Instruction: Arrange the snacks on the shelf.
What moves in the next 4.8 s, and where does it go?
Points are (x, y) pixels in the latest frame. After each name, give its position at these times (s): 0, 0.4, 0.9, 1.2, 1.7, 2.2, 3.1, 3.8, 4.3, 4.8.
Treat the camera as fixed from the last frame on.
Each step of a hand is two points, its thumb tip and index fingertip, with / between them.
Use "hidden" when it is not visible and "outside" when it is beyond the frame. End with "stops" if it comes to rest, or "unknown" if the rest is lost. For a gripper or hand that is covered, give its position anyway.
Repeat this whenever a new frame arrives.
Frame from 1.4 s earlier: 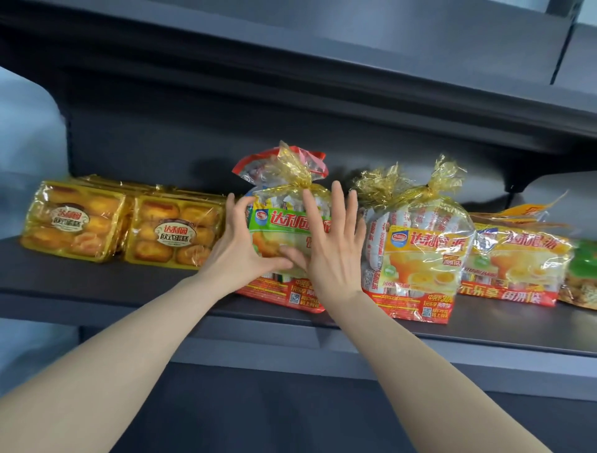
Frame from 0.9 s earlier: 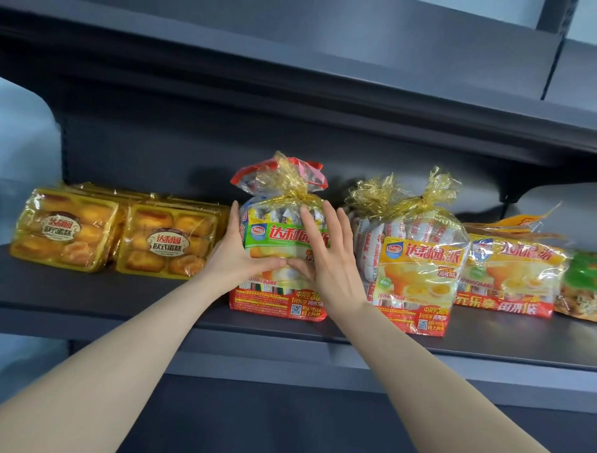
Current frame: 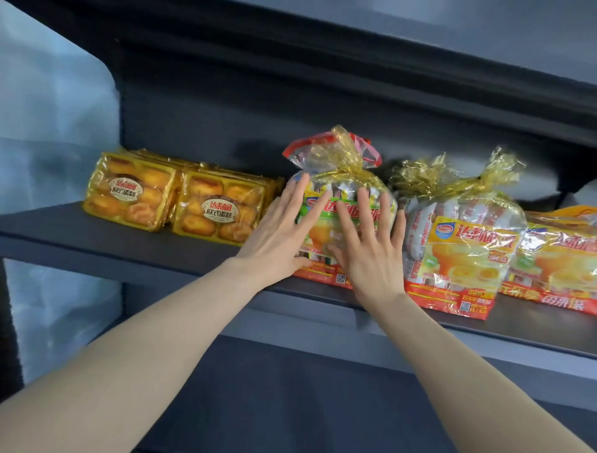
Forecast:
yellow tray pack of cakes: (219, 209) (219, 209) (215, 208) (223, 206) (218, 206) (200, 200) (203, 197) (213, 200) stops
left hand: (312, 259)/(327, 190) (187, 232)/(188, 174) (197, 227)/(206, 178) (205, 220)/(215, 170) (202, 222)/(212, 171) (112, 221)/(120, 164) (128, 218)/(136, 150) (142, 207)/(152, 134) (152, 193)/(161, 135) (149, 187)/(156, 136)
right hand: (333, 240)/(346, 201) (257, 227)/(242, 190) (232, 232)/(222, 183) (240, 225)/(234, 176) (232, 221)/(229, 178) (137, 221)/(137, 175) (182, 221)/(189, 161) (191, 205)/(215, 155) (175, 146)/(199, 145) (149, 148)/(177, 144)

